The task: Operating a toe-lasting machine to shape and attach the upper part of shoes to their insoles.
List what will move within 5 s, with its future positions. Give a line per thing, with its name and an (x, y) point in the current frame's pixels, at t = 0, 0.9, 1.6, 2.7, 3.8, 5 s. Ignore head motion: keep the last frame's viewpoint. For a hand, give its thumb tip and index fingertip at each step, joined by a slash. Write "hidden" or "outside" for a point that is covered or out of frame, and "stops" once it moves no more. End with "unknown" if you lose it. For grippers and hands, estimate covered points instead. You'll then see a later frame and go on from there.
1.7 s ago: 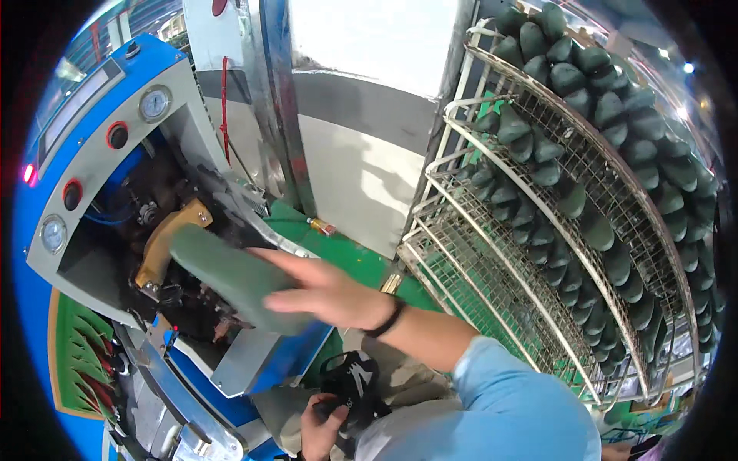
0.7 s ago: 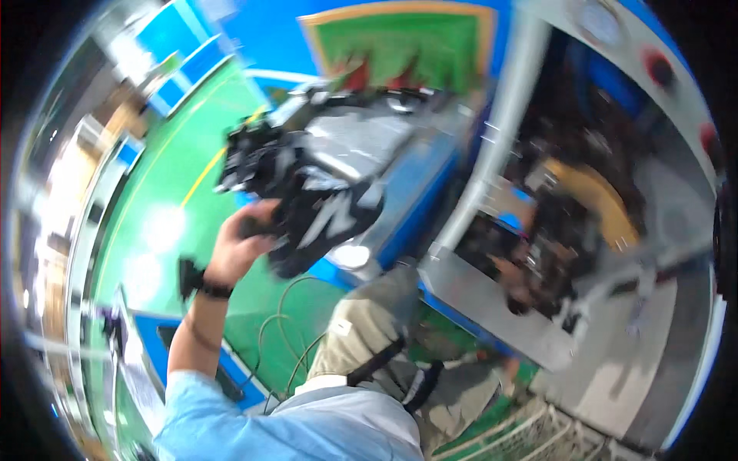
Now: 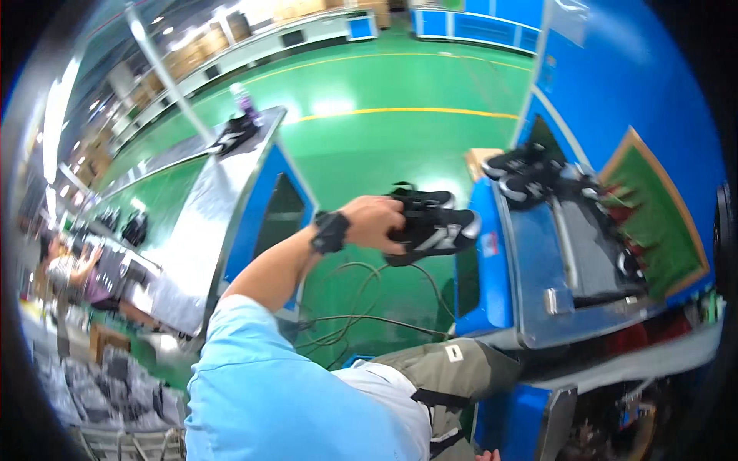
black sneaker with white logo: (628, 267) (628, 267) (620, 265) outside outside hidden
left hand: (398, 252)/(386, 232) (446, 205)/(450, 199) (619, 261)/(612, 244) (493, 440)/(492, 431) (474, 435)/(467, 430) unknown
right hand: (488, 455)/(494, 451) outside outside (473, 457)/outside (617, 455)/(642, 452) outside

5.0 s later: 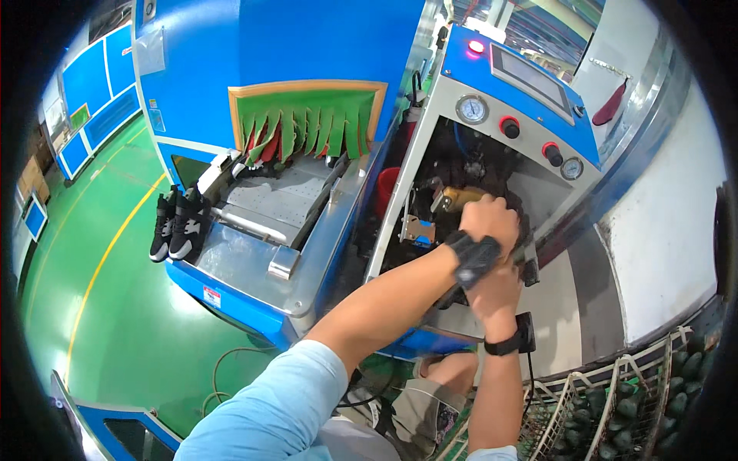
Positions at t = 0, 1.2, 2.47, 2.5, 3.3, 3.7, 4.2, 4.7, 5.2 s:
black sneaker with white logo: (511, 230) (381, 395) hidden hidden (216, 235) stops
black sneaker with white logo: hidden hidden (242, 175) (242, 177) (414, 356) (409, 397) (495, 279) (482, 261) (462, 326)
green shoe last: hidden hidden hidden hidden (426, 319) (391, 362) (406, 343) (422, 321) (438, 296)
left hand: (506, 230)/(497, 220) (369, 381)/(364, 376) (239, 184)/(220, 164) (249, 186)/(229, 167) (352, 371)/(355, 382) (385, 405)/(382, 385) (421, 335)/(416, 345) (432, 292)/(437, 300) (414, 320)/(412, 304)
right hand: (462, 275)/(482, 254) (504, 386)/(534, 368) (470, 370)/(469, 366) (470, 370)/(469, 366) (411, 359)/(393, 322) (419, 388)/(403, 379) (501, 280)/(520, 242) (477, 250)/(493, 210) (473, 328)/(479, 296)

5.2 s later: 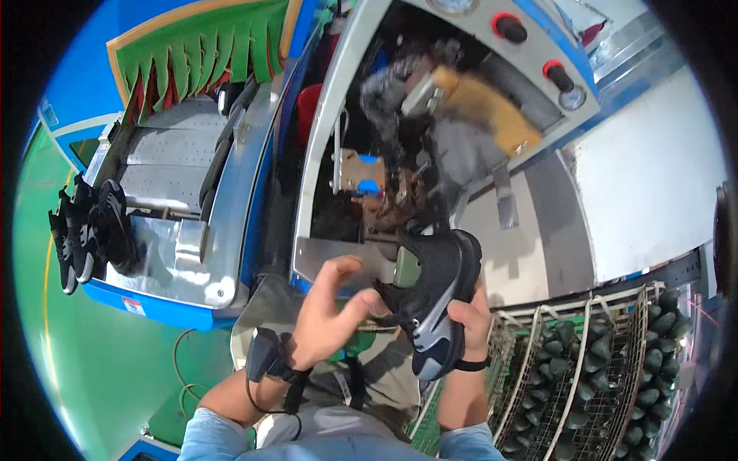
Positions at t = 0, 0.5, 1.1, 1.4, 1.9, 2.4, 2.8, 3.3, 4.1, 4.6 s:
black sneaker with white logo: (438, 297) (465, 290) (461, 212) (461, 199) (483, 241) (379, 371) (356, 373) (318, 363) (138, 233) hidden
green shoe last: (406, 267) hidden hidden hidden (438, 177) (443, 209) (505, 331) hidden hidden hidden
left hand: (375, 298)/(368, 273) (404, 325)/(408, 309) (416, 255)/(424, 261) (392, 302)/(399, 303) (414, 326)/(421, 320) (367, 366)/(365, 347) (327, 368)/(320, 360) (276, 377)/(275, 365) (136, 269)/(118, 259) unknown
right hand: (453, 301)/(453, 251) (476, 298)/(484, 249) (450, 196)/(459, 142) (451, 174)/(465, 132) (471, 266)/(514, 226) (419, 249)/(431, 229) (486, 365)/(514, 342) (554, 390)/(555, 397) (442, 317)/(442, 308) (340, 325)/(339, 313)

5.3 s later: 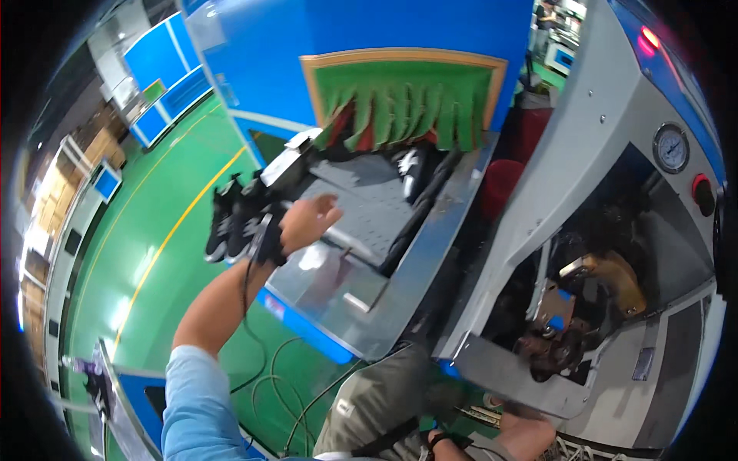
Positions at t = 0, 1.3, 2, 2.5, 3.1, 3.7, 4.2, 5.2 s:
black sneaker with white logo: (415, 171) (470, 455) (559, 435) (616, 385) (604, 336) (578, 430) outside (277, 228)
green shoe last: hidden (460, 405) (527, 395) (604, 338) (607, 330) (609, 324) (596, 348) hidden
left hand: (339, 213)/(334, 198) (447, 452)/(456, 418) (473, 405)/(471, 420) (463, 431)/(458, 426) (454, 438)/(451, 434) (481, 444)/(495, 430) (447, 455)/(449, 445) (368, 301)/(372, 293)
right hand: (432, 428)/(433, 426) outside/(514, 437) (562, 452)/(602, 393) (634, 366)/(660, 321) (598, 314)/(638, 271) (544, 432)/(596, 413) (589, 374)/(591, 344) unknown

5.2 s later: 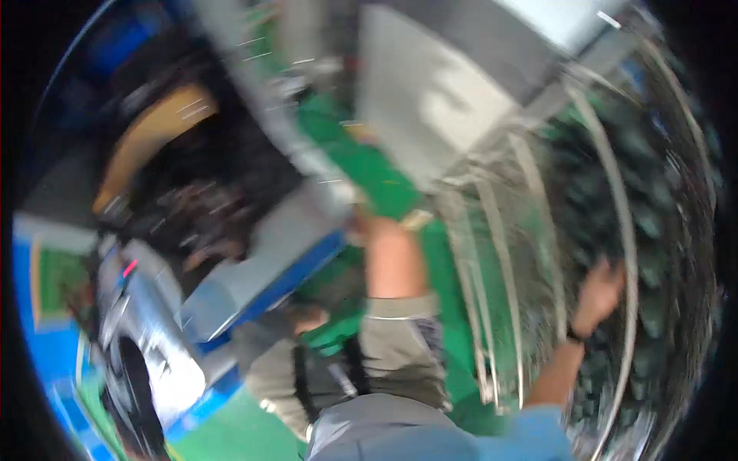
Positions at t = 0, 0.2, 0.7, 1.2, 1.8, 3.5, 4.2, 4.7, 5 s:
black sneaker with white logo: (94, 311) (94, 311) (88, 303) (269, 335) (302, 393) (266, 261) (270, 225) (219, 167) (213, 146)
green shoe last: hidden hidden hidden hidden (235, 394) (191, 270) (182, 249) (172, 227) (165, 212)
left hand: (176, 356)/(180, 344) (134, 400)/(133, 405) (103, 302)/(87, 305) (108, 302)/(91, 288) (275, 409)/(271, 380) (224, 312)/(240, 307) (282, 339)/(282, 297) (259, 262)/(272, 251) (288, 310)/(302, 303)
right hand: (605, 260)/(614, 256) (449, 278)/(444, 264) (361, 288)/(360, 283) (295, 335)/(285, 322) (307, 399)/(275, 335) (257, 281)/(240, 190) (232, 254)/(233, 130) (175, 177)/(174, 105) (162, 160)/(154, 90)

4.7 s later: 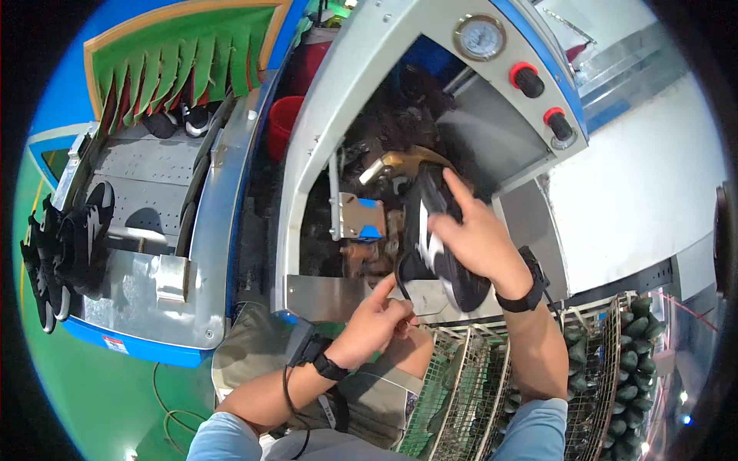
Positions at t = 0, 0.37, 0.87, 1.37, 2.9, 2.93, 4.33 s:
black sneaker with white logo: (441, 236) (452, 228) (469, 319) (362, 391) (111, 248) (115, 254) hidden
green shoe last: (443, 254) (444, 242) (445, 225) (433, 245) hidden hidden hidden
left hand: (410, 302)/(412, 301) (387, 341)/(388, 341) (401, 359)/(411, 345) (355, 406)/(348, 379) (99, 285)/(86, 274) (102, 296)/(88, 286) (204, 118)/(167, 121)
right hand: (440, 222)/(454, 178) (449, 208)/(466, 161) (448, 355)/(476, 330) (448, 251)/(437, 229) (422, 352)/(422, 343) (416, 346)/(415, 337) (348, 386)/(346, 373)

